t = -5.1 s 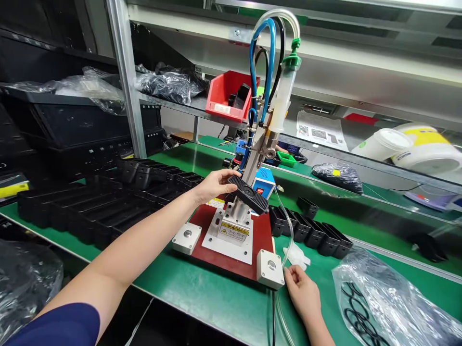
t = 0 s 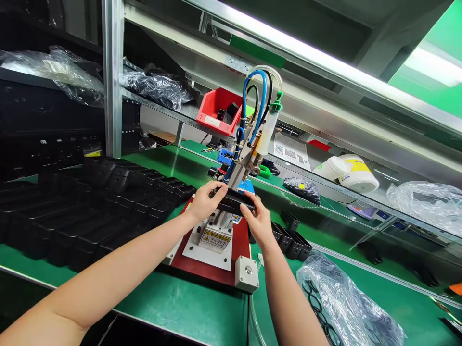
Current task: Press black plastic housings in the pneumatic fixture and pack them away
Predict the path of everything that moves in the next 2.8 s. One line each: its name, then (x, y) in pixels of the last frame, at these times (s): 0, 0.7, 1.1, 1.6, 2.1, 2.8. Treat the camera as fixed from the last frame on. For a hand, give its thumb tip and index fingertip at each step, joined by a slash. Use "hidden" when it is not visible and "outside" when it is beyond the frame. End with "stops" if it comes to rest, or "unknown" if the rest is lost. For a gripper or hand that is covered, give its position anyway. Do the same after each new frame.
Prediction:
ribbed black plastic housing: (232, 205) (234, 202) (236, 205) (243, 221) (228, 313) hidden
hollow black plastic shell: (234, 197) (234, 198) (234, 198) (239, 207) (223, 290) (217, 289)
left hand: (227, 187)/(228, 188) (222, 189)/(226, 188) (222, 188)/(225, 188) (229, 199)/(231, 195) (221, 317)/(233, 292) (199, 317)/(208, 275)
right hand: (242, 203)/(243, 191) (252, 199)/(244, 194) (251, 199)/(243, 195) (260, 207)/(250, 201) (239, 283)/(225, 279) (249, 261)/(235, 260)

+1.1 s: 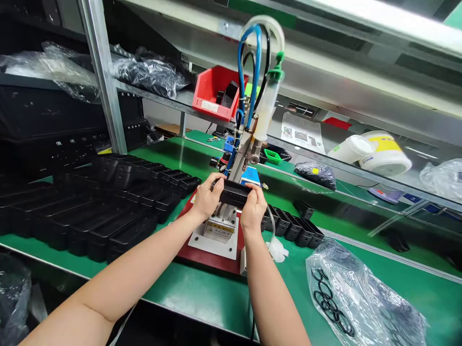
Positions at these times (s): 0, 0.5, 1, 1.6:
ribbed black plastic housing: (235, 198) (238, 219) (221, 316) hidden
hollow black plastic shell: (235, 190) (238, 200) (222, 286) (218, 283)
left hand: (222, 180)/(226, 180) (226, 193)/(230, 188) (221, 310)/(234, 286) (200, 309)/(209, 269)
right hand: (254, 191)/(245, 186) (261, 199)/(251, 193) (237, 281)/(223, 276) (250, 256)/(237, 255)

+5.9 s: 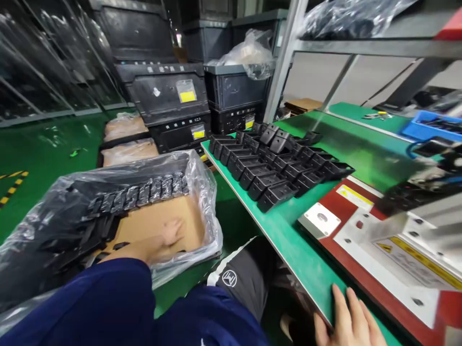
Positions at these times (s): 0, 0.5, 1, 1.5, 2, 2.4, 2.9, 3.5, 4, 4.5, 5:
ribbed black plastic housing: hidden hidden (153, 250) (211, 208) (330, 337) outside (346, 343) outside outside outside outside
left hand: (183, 231)/(181, 223) (133, 237)/(121, 237) (166, 238)/(162, 237) (218, 220)/(218, 203) outside/(355, 292) (334, 319)/(336, 340) (322, 305)/(329, 337) outside/(341, 320) outside/(344, 316) outside/(414, 309) outside

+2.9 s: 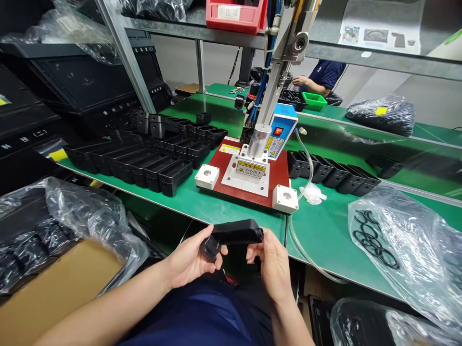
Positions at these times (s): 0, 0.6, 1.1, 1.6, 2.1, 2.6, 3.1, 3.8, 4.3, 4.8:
ribbed black plastic housing: (235, 234) (234, 242) (236, 239) (248, 213) (265, 125) (266, 125) (265, 131) stops
black rubber ring: hidden hidden hidden hidden hidden hidden hidden (369, 224) (366, 223) (320, 152)
left hand: (214, 225)/(226, 239) (220, 257)/(221, 224) (223, 251)/(224, 220) (240, 218)/(239, 190) (261, 115)/(255, 108) (260, 116)/(256, 116) (246, 126)/(242, 116) (211, 180)/(212, 174) stops
right hand: (267, 233)/(249, 233) (255, 242)/(250, 229) (248, 246)/(249, 229) (255, 225)/(262, 204) (271, 125)/(277, 115) (270, 123)/(271, 119) (276, 137)/(283, 123) (363, 220)/(370, 220) (363, 224)/(362, 223) (325, 158)/(323, 157)

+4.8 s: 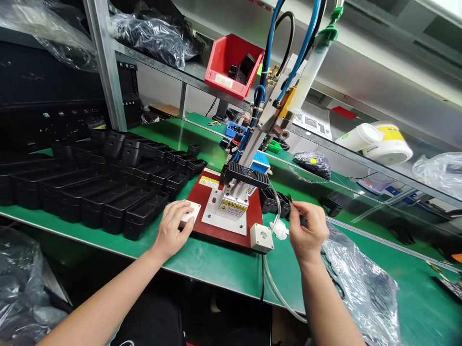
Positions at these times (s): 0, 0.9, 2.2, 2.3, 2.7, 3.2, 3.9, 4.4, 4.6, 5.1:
right hand: (294, 208)/(292, 206) (239, 182)/(243, 165) (258, 225)/(263, 211) (260, 238)/(263, 225) (260, 245)/(263, 233) (265, 245)/(264, 236) (268, 241)/(266, 234) (267, 246)/(272, 233) (269, 244)/(269, 234) (268, 244)/(267, 235)

